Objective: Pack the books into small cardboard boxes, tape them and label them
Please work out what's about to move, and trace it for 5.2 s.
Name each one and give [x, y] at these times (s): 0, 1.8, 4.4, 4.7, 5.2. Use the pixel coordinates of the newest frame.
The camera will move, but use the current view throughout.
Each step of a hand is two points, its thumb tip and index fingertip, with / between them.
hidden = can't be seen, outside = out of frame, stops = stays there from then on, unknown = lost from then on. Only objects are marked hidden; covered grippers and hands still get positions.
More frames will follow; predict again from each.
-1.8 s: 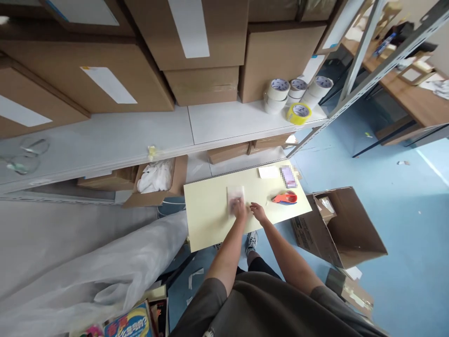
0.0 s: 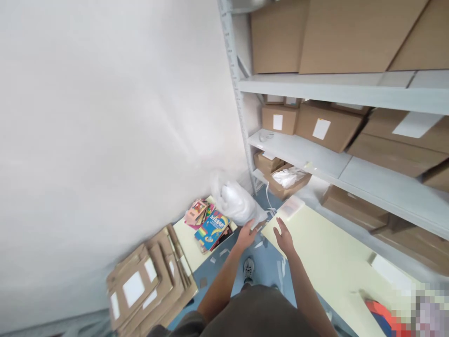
small cardboard box with white labels: [133, 286] [98, 322] [313, 219] [328, 223] [351, 244]
left hand: [257, 229]/[256, 220] [119, 330]/[119, 326] [297, 225]/[299, 220] [305, 228]/[304, 223] [327, 221]/[323, 210]
right hand: [274, 227]/[275, 218] [151, 293]/[152, 289] [312, 247]/[319, 242] [304, 246]/[312, 235] [347, 274]/[345, 276]

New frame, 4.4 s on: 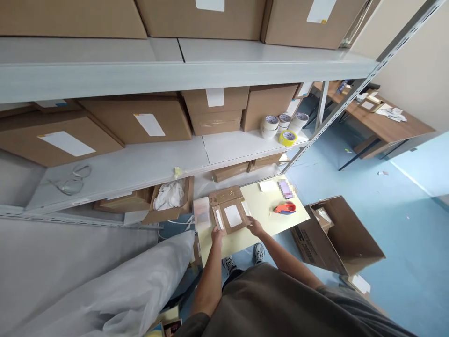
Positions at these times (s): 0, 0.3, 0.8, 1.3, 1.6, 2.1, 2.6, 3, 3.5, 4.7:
small cardboard box with white labels: [231, 214] [237, 208] [252, 208] [247, 208] [244, 207] [245, 207] [243, 209] [246, 209] [239, 212] [251, 206]
left hand: [226, 225]/[223, 219] [232, 222]/[228, 218] [237, 201]/[228, 195] [239, 219]/[230, 211] [237, 222]/[228, 212] [239, 218]/[233, 210] [233, 215]/[231, 211] [236, 213]/[231, 195] [232, 214]/[227, 205] [245, 213]/[236, 202]
right hand: [246, 225]/[245, 215] [243, 232]/[238, 217] [269, 217]/[269, 218] [260, 202]/[257, 196] [262, 199]/[257, 195] [256, 218]/[254, 202] [256, 212]/[254, 205] [258, 213]/[261, 199] [250, 216]/[252, 202] [268, 200]/[269, 189]

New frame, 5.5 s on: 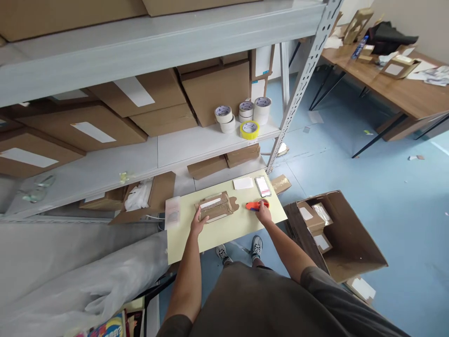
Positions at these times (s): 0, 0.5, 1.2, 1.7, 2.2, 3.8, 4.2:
small cardboard box with white labels: [215, 207] [212, 209] [205, 216] [200, 221] [200, 221] hidden [210, 214]
orange and blue tape dispenser: [256, 205] [247, 201] [210, 211] [209, 211] [209, 214] [206, 213] [216, 210]
left hand: [208, 215]/[200, 205] [203, 218]/[198, 207] [201, 222]/[191, 210] [181, 215]/[184, 213] [185, 214]/[187, 215] unknown
right hand: [258, 213]/[257, 203] [246, 208]/[247, 202] [213, 217]/[214, 212] [211, 215]/[210, 209] [209, 215]/[213, 211] [203, 214]/[207, 207] [215, 211]/[223, 209]

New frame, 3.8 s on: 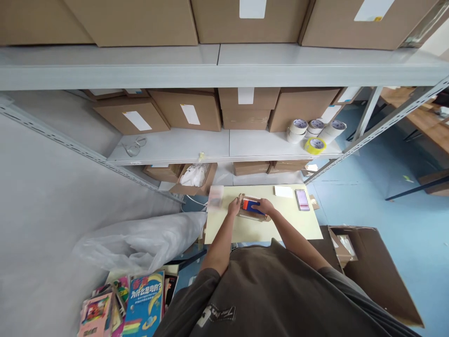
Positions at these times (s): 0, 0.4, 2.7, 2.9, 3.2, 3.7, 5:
small cardboard box with white labels: hidden [255, 208] [254, 201] [253, 205] [255, 201] [258, 202] [257, 198]
orange and blue tape dispenser: [252, 206] [263, 206] [293, 220] stops
right hand: [251, 207]/[252, 201] [263, 207]/[268, 207] [266, 205]/[267, 201] unknown

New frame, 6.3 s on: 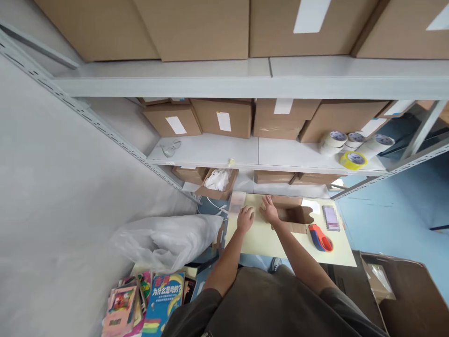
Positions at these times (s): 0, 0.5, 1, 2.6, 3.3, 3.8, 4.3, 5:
small book wrapped in white foam: [237, 202] [237, 201] [238, 201] [282, 209] [282, 209] hidden hidden hidden
left hand: [253, 213]/[254, 207] [231, 209]/[230, 206] unknown
right hand: [261, 208]/[261, 197] [238, 214]/[238, 206] [242, 202]/[244, 197] [308, 211]/[304, 202] [296, 225]/[294, 210] [297, 215]/[298, 203] unknown

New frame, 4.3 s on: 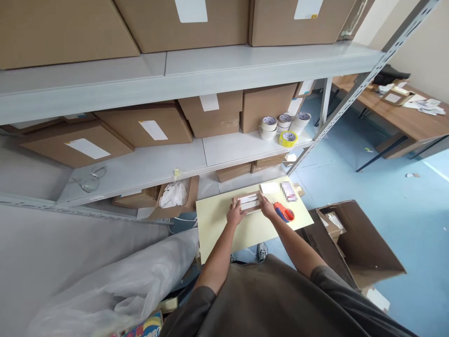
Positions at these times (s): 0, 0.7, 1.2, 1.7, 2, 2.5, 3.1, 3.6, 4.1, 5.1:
orange and blue tape dispenser: [284, 213] [284, 213] [282, 209] [256, 198] [255, 203] [254, 205] [260, 201] [261, 201] [261, 201] [287, 198]

